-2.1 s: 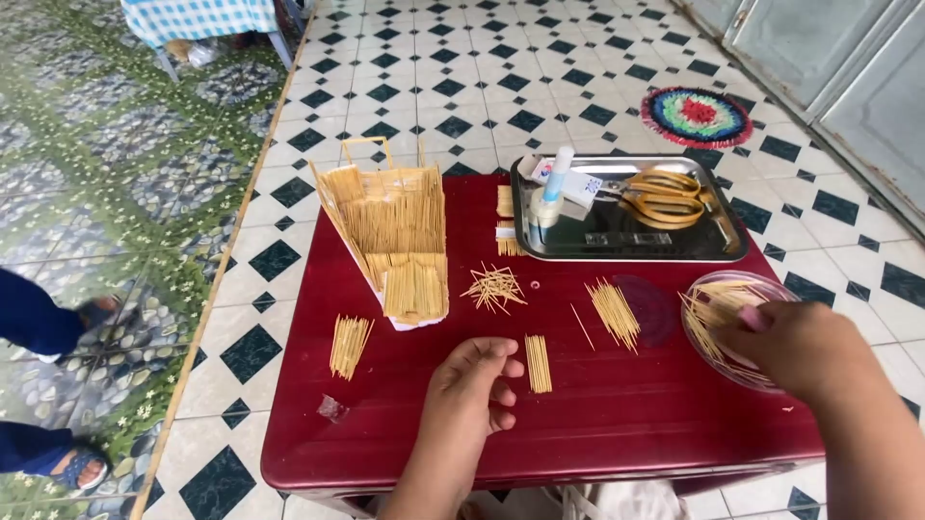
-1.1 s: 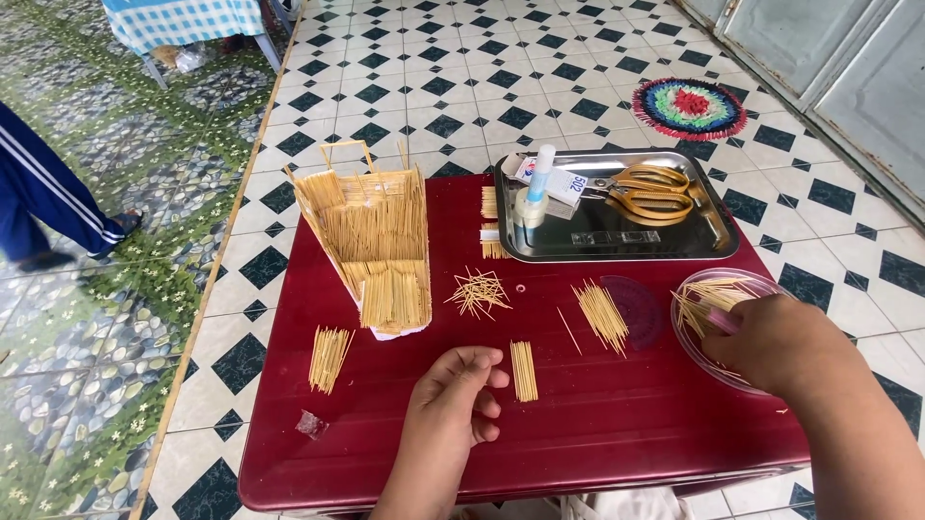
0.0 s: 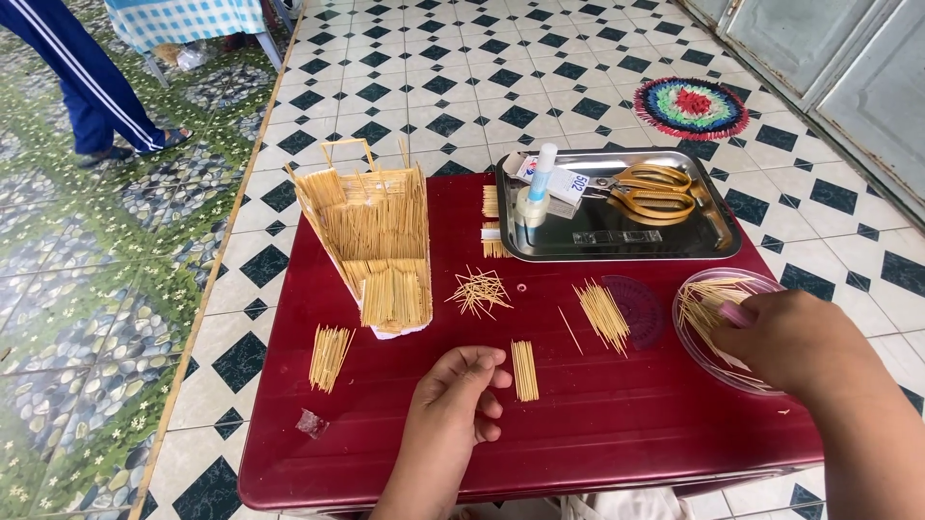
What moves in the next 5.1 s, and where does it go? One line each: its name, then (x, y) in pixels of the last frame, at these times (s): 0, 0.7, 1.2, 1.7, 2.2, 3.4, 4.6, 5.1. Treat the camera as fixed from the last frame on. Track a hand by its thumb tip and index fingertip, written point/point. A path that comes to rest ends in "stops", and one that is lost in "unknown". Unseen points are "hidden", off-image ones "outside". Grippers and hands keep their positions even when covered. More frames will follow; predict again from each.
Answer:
pink nail file: (734, 313) (558, 373) (550, 352) (552, 332) (535, 380) (540, 372) (573, 324) (568, 378)
wooden toothpick: hidden hidden (523, 364) (530, 372) (526, 378) (522, 376) (525, 389) (526, 381)
left hand: (489, 356)/(506, 355) (519, 375)/(525, 375) (526, 381)/(527, 355) (532, 389)/(536, 377) (529, 387)/(536, 388) (529, 385)/(531, 390) (523, 393)/(539, 396) (528, 382)/(537, 393)
right hand: (717, 322)/(765, 354) (524, 386)/(530, 399) (551, 373)/(534, 367) (562, 347)/(550, 337) (543, 388)/(533, 395) (551, 378)/(548, 387) (570, 324)/(573, 336) (526, 438)/(516, 342)

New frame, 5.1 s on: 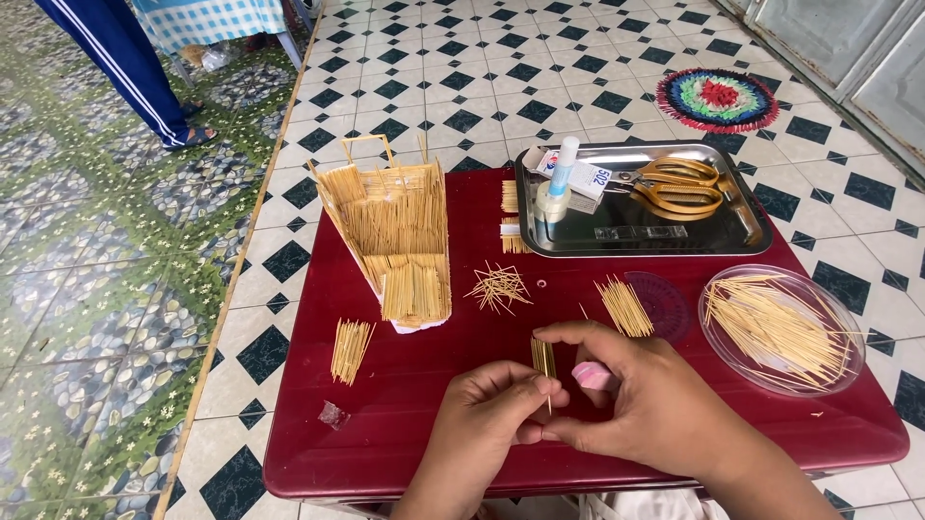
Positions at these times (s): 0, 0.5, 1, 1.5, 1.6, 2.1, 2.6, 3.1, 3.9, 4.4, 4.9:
pink nail file: (591, 376) (591, 378) (588, 380) (587, 379) (586, 381) (583, 381) (582, 382) (582, 382) (599, 376) (656, 312) (799, 308)
wooden toothpick: (548, 378) (549, 380) (551, 382) (551, 382) (550, 382) (550, 384) (549, 385) (549, 385) (533, 349) hidden hidden
left hand: (550, 379)/(559, 391) (553, 378)/(559, 388) (554, 378)/(561, 390) (554, 380)/(563, 392) (553, 381)/(560, 392) (552, 383)/(559, 393) (558, 383)/(555, 396) (557, 382)/(555, 396) (526, 356)/(539, 354) (512, 350)/(530, 347) (511, 352)/(530, 348)
right hand: (548, 436)/(538, 339) (549, 429)/(534, 344) (549, 432)/(534, 347) (548, 433)/(536, 348) (550, 432)/(535, 351) (552, 433)/(533, 352) (550, 434)/(533, 353) (551, 433)/(534, 352) (551, 376)/(555, 370) (649, 314)/(663, 335) (777, 318)/(800, 333)

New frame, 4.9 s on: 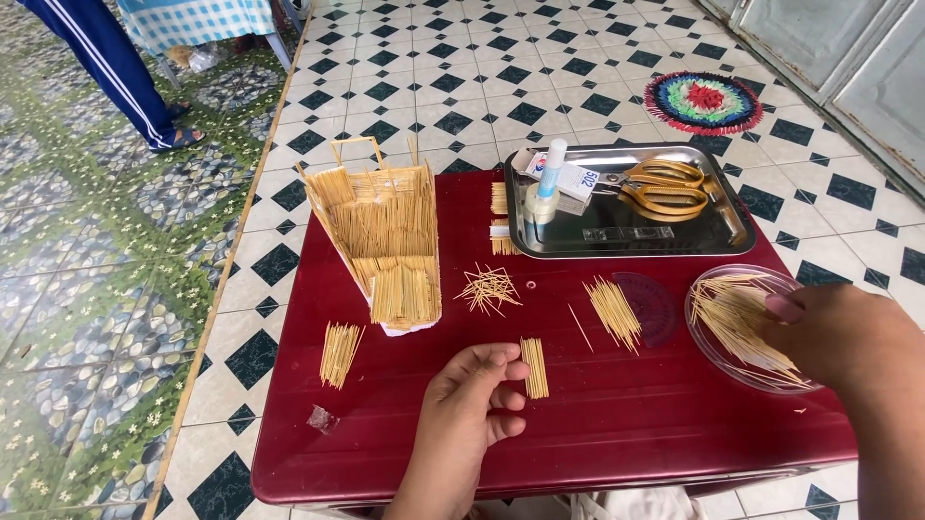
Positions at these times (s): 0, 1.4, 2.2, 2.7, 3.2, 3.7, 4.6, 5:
pink nail file: (782, 306) (576, 365) (566, 345) (555, 336) (545, 381) (551, 369) (557, 362) (610, 327)
wooden toothpick: hidden (542, 371) (542, 376) (538, 375) (529, 375) (547, 389) (546, 396) (539, 390)
left hand: (501, 353)/(519, 349) (552, 394)/(550, 390) (549, 392)/(553, 393) (538, 387)/(552, 390) (542, 376)/(537, 396) (556, 399)/(557, 396) (549, 396)/(564, 403) (542, 387)/(560, 396)
right hand: (761, 317)/(783, 331) (573, 364)/(567, 385) (571, 348)/(583, 377) (554, 338)/(569, 373) (554, 385)/(550, 404) (559, 374)/(558, 394) (565, 364)/(566, 389) (601, 319)/(598, 336)

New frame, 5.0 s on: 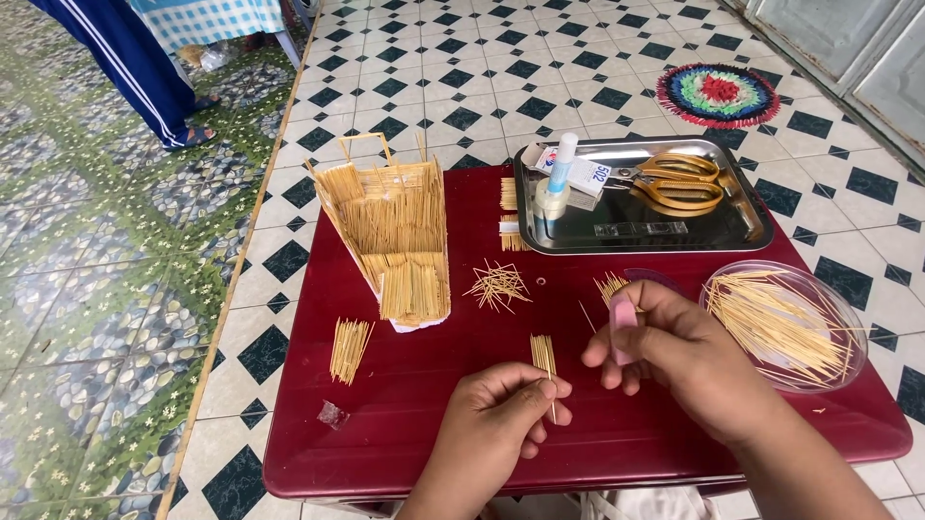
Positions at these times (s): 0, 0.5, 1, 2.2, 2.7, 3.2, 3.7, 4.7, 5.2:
pink nail file: (623, 324) (602, 368) (594, 374) (588, 376) stops
right hand: (614, 316)/(610, 333) (557, 433)/(545, 332) (551, 436)/(536, 348) (550, 436)/(534, 351) (553, 434)/(535, 351) (548, 436)/(537, 355) (540, 439)/(536, 355) (537, 441)/(535, 350) (541, 434)/(538, 352)

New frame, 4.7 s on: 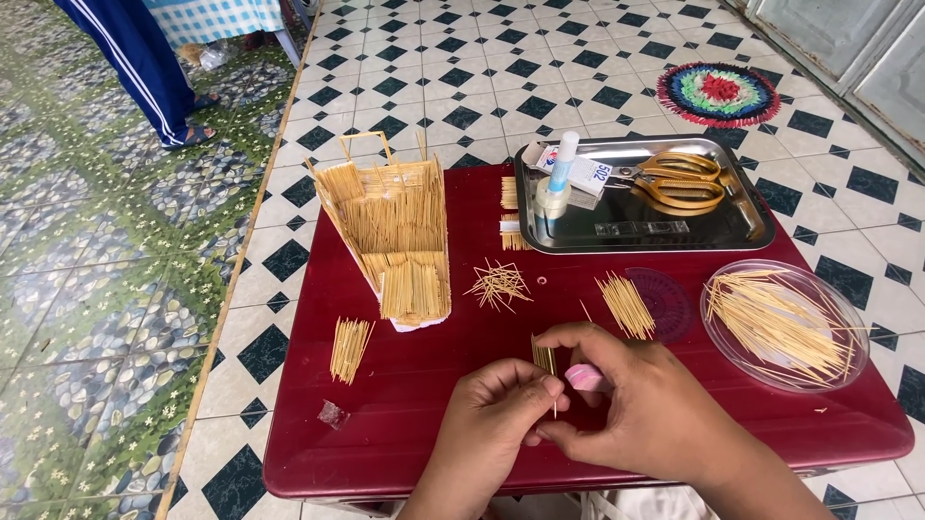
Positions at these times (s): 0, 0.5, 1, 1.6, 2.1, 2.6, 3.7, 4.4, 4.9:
pink nail file: (584, 377) (587, 374) (591, 374) (583, 378) (581, 382) (604, 346) (707, 294) (799, 305) (805, 302)
wooden toothpick: (554, 383) (553, 382) (552, 380) (550, 380) (525, 356) (546, 325) hidden hidden hidden
left hand: (557, 380)/(561, 398) (557, 378)/(559, 394) (553, 377)/(558, 392) (555, 378)/(561, 395) (528, 359)/(532, 368) (510, 349)/(515, 337) (506, 347)/(525, 343) stops
right hand: (539, 440)/(537, 349) (542, 433)/(539, 351) (551, 427)/(541, 346) (552, 429)/(536, 344) (536, 405)/(538, 375) (566, 355)/(570, 366) (685, 299)/(701, 303) (768, 322)/(811, 344) (782, 296)/(807, 327)

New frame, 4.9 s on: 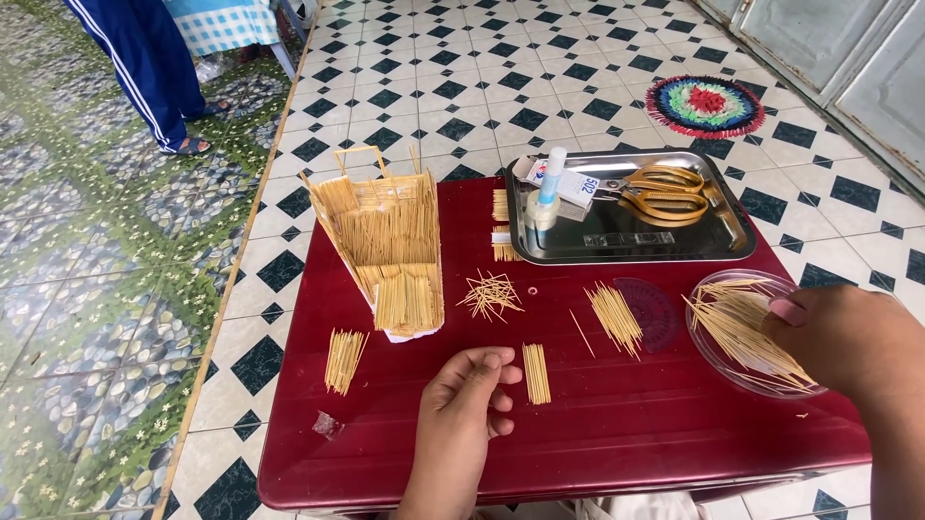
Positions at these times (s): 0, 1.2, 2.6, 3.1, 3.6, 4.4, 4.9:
pink nail file: (785, 309) (791, 294) (572, 377) (583, 365) (587, 360) (602, 326) (595, 321)
wooden toothpick: hidden hidden (532, 368) (516, 365) (527, 359) (546, 348) (541, 340)
left hand: (493, 357)/(513, 353) (495, 358)/(515, 352) (534, 378)/(539, 379) (520, 375)/(526, 377) (544, 385)/(547, 389) outside (43, 203)/(49, 216)
right hand: (762, 304)/(788, 333) (776, 304)/(805, 333) (538, 389)/(548, 405) (550, 383)/(538, 371) (543, 372)/(535, 375) (555, 331)/(559, 338) (546, 323)/(555, 337)

